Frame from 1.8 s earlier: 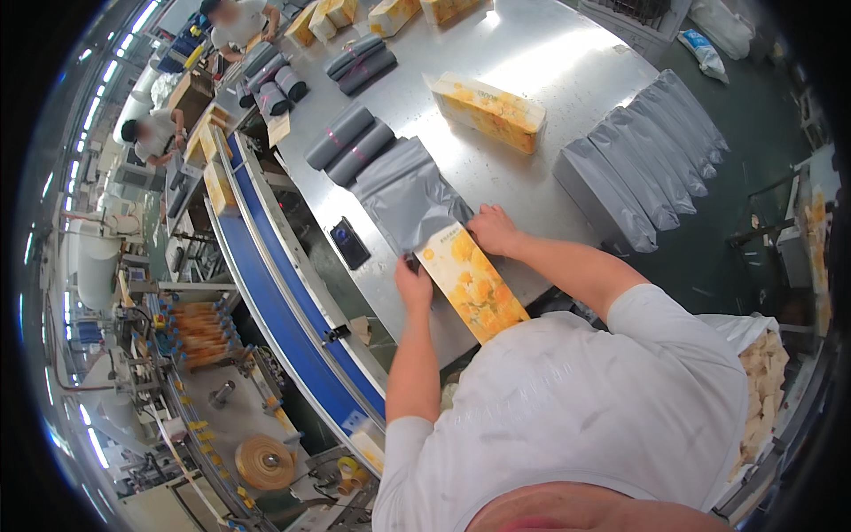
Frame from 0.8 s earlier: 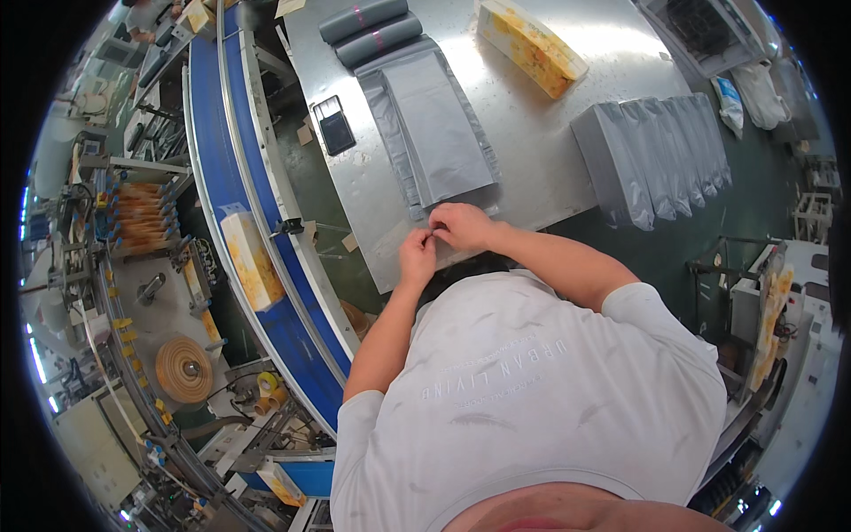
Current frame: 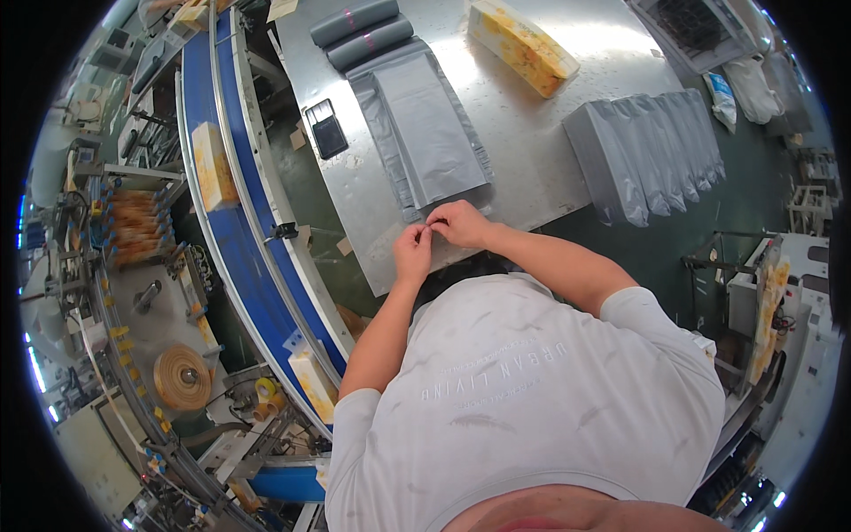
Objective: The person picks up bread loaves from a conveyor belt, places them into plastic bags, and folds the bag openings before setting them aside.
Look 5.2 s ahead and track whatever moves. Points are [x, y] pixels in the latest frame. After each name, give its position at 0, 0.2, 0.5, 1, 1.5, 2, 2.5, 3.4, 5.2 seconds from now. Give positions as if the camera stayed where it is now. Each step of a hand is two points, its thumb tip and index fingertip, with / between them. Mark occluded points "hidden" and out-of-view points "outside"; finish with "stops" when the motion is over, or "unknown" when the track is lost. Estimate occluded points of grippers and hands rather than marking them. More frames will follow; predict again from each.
grey plastic mailer bag: [431, 133] [429, 133] [430, 134] [434, 125] [427, 113] [425, 109] [597, 167] [612, 155] [612, 155]
left hand: [428, 231]/[428, 231] [430, 229]/[430, 228] [428, 232]/[429, 233] [420, 220]/[431, 210] [410, 181]/[402, 192] [428, 168]/[421, 160] [437, 228]/[428, 195] [393, 234]/[368, 215] [317, 365]/[296, 369]
right hand: [433, 228]/[429, 222] [435, 226]/[432, 221] [461, 209]/[462, 209] [522, 205]/[508, 190] [482, 159]/[484, 167] [449, 154]/[468, 143] [566, 220]/[577, 196] [567, 195]/[579, 172] [451, 173]/[439, 152]

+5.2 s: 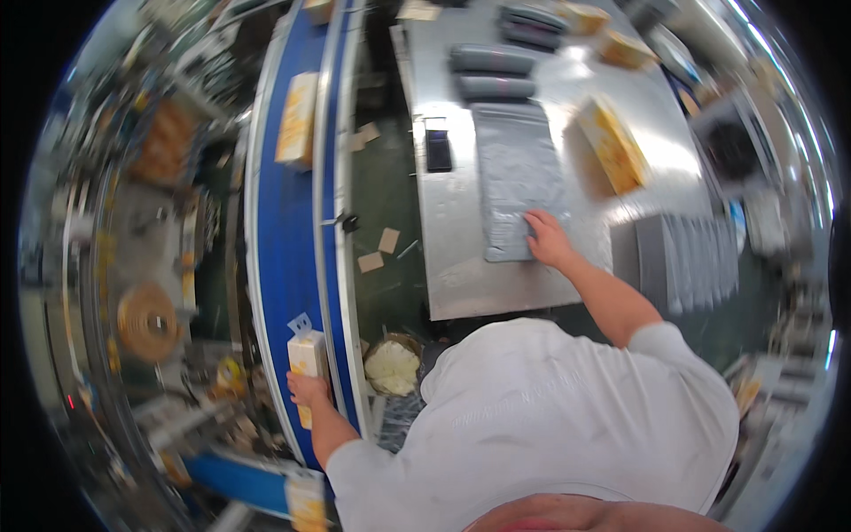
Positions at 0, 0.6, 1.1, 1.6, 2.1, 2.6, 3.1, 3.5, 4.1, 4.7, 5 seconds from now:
yellow floral wrapped pack: [308, 375] [556, 249] [578, 257] [591, 245] [560, 259] hidden hidden hidden hidden hidden hidden
grey plastic mailer bag: [519, 184] [519, 184] [521, 157] [528, 158] [519, 173] [528, 198] [522, 193] [524, 198] [522, 180] [528, 178] [630, 256]
left hand: [311, 373]/[286, 369] [493, 243]/[485, 228] [506, 210]/[500, 177] [516, 236]/[497, 211] [493, 235]/[488, 234] [490, 273]/[483, 274] [487, 278]/[485, 275] [488, 286]/[494, 272] [497, 240]/[489, 243] [528, 241]/[516, 212] [509, 258]/[512, 226]
right hand: [530, 238]/[527, 216] [530, 248]/[537, 222] [544, 223]/[532, 201] [558, 221]/[555, 206] [550, 248]/[550, 248] [542, 295]/[540, 292] [498, 276]/[498, 271] [595, 371]/[595, 368] [557, 244]/[555, 240] [550, 217]/[553, 211] [631, 299]/[650, 285]

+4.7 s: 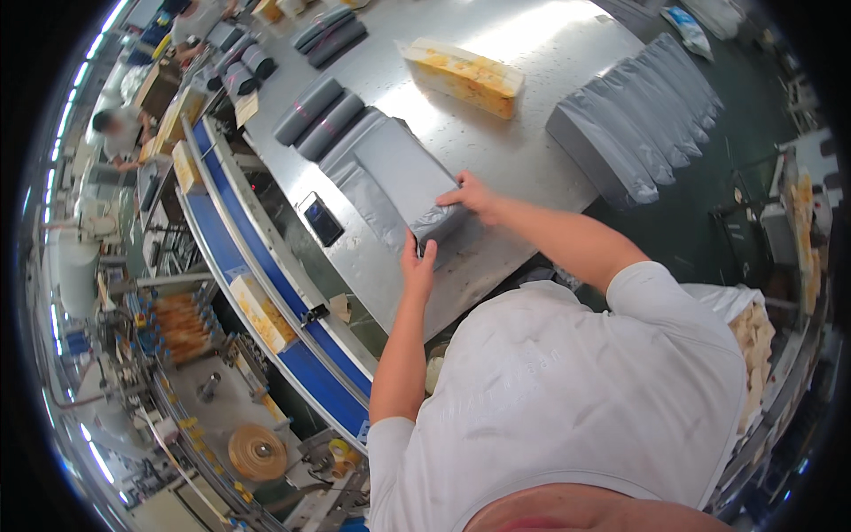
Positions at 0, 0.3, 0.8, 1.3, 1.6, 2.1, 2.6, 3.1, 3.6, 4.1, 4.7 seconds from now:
grey plastic mailer bag: [403, 180] [560, 163] [574, 168] stops
yellow floral wrapped pack: hidden [356, 429] [356, 429] [279, 362] [251, 349] [431, 268] [464, 271] [456, 270] hidden hidden hidden
grey plastic mailer bag: hidden [397, 183] [397, 183] [397, 183] [397, 183] [397, 183] [388, 182] [396, 186] [444, 241] [417, 197] [418, 203]
left hand: [434, 241]/[410, 221] [442, 256]/[424, 229] [388, 316]/[364, 307] [323, 361]/[294, 364] [284, 351]/[260, 351] [427, 260]/[390, 246] [437, 251]/[423, 227] [418, 261]/[403, 253] [447, 311]/[445, 309] [434, 290]/[434, 287] [422, 296]/[426, 280]
right hand: [440, 202]/[450, 185] [586, 211]/[598, 181] [446, 244]/[431, 224] [453, 240]/[436, 216] [459, 249]/[444, 225] [453, 254]/[450, 229] [462, 223]/[438, 205] [458, 213]/[454, 204] [511, 279]/[511, 276] [440, 285]/[437, 281] [583, 293]/[576, 286]

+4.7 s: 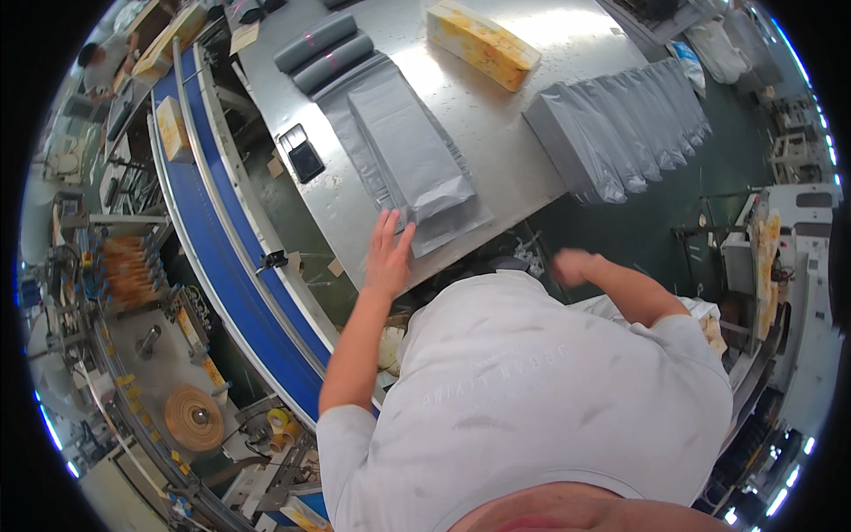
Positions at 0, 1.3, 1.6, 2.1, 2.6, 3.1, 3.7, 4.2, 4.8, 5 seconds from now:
grey plastic mailer bag: [412, 149] [506, 139] [541, 149] stops
yellow floral wrapped pack: hidden hidden hidden [351, 448] [300, 386] [406, 210] [448, 200] [439, 196] [454, 246] hidden
grey plastic mailer bag: hidden [394, 141] [394, 141] [394, 141] [394, 141] [394, 141] [379, 109] [361, 120] [420, 178] [413, 155]
left hand: [401, 246]/[408, 228] [446, 231]/[433, 204] [421, 250]/[412, 231] [315, 380]/[295, 390] [298, 377]/[270, 386] [374, 188]/[358, 176] [409, 167]/[392, 150] [394, 192]/[376, 179] [413, 259]/[410, 257] [408, 248]/[404, 248]
right hand: [558, 269]/[551, 262] [533, 191]/[548, 167] [522, 207]/[522, 179] [435, 203]/[424, 178] [442, 187]/[431, 160] [427, 187]/[427, 158] [441, 155]/[416, 132] [433, 149]/[428, 144] [486, 218]/[485, 217] [476, 237]/[476, 234]

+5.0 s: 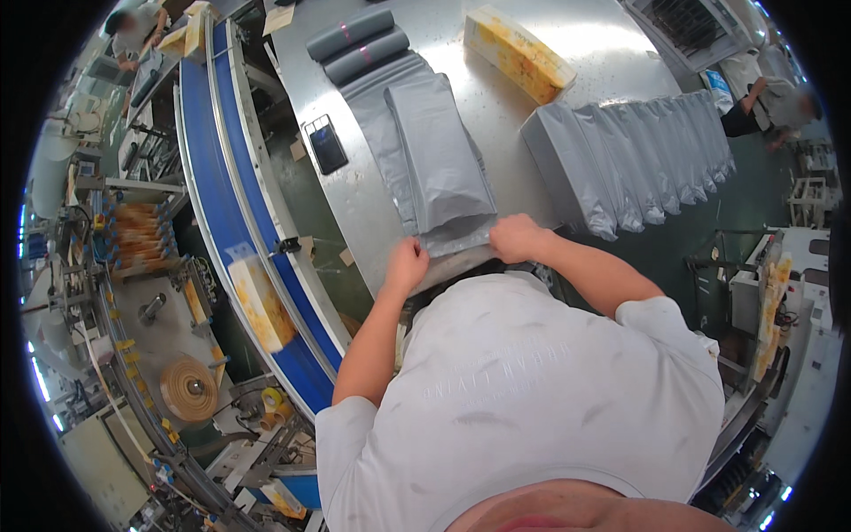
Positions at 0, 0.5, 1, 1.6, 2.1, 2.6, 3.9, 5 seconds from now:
grey plastic mailer bag: [440, 160] [441, 163] [436, 158] [430, 149] [473, 154] [509, 162] [542, 154] hidden
yellow floral wrapped pack: hidden hidden hidden hidden hidden [303, 392] [416, 208] [456, 206]
grey plastic mailer bag: hidden hidden hidden hidden [399, 131] [399, 131] [399, 131] [424, 101]
left hand: [424, 251]/[420, 250] [432, 259]/[431, 257] [432, 253]/[441, 241] [403, 205]/[403, 217] [462, 233]/[452, 204] [402, 250]/[397, 236] [408, 244]/[380, 223] [421, 207]/[401, 186]
right hand: [492, 249]/[493, 245] [454, 269]/[454, 264] [523, 242]/[509, 229] [479, 192]/[482, 198] [496, 201]/[515, 181] [487, 213]/[503, 184] [444, 199]/[449, 172] [462, 160]/[459, 152]

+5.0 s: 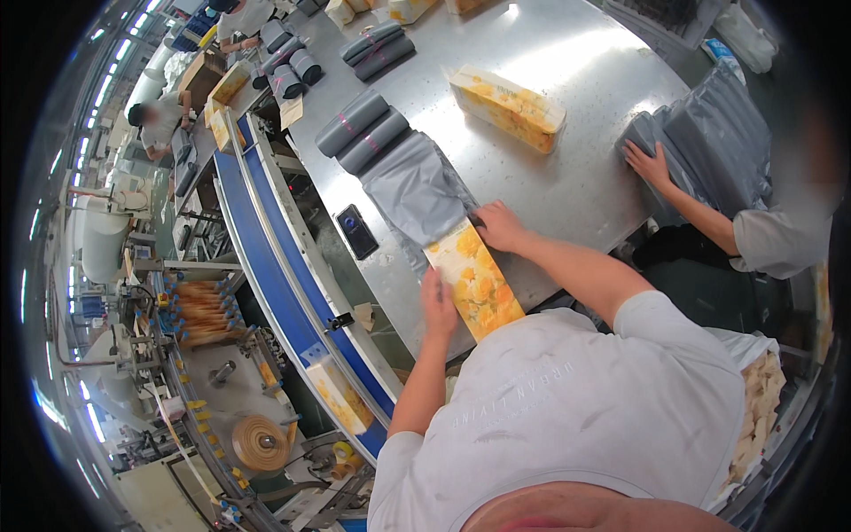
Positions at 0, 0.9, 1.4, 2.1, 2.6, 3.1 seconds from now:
grey plastic mailer bag: [420, 193] [433, 235] [432, 247] [432, 238] [439, 216] [596, 211]
left hand: [450, 280]/[429, 264] [461, 314]/[457, 314] [467, 317]/[465, 317] [446, 309]/[446, 304] [448, 261]/[436, 257] [476, 290]/[456, 262]
right hand: [481, 228]/[476, 220] [489, 308]/[487, 306] [493, 313]/[493, 308] [515, 267]/[508, 267] [476, 236]/[484, 219] [635, 241]/[642, 211]

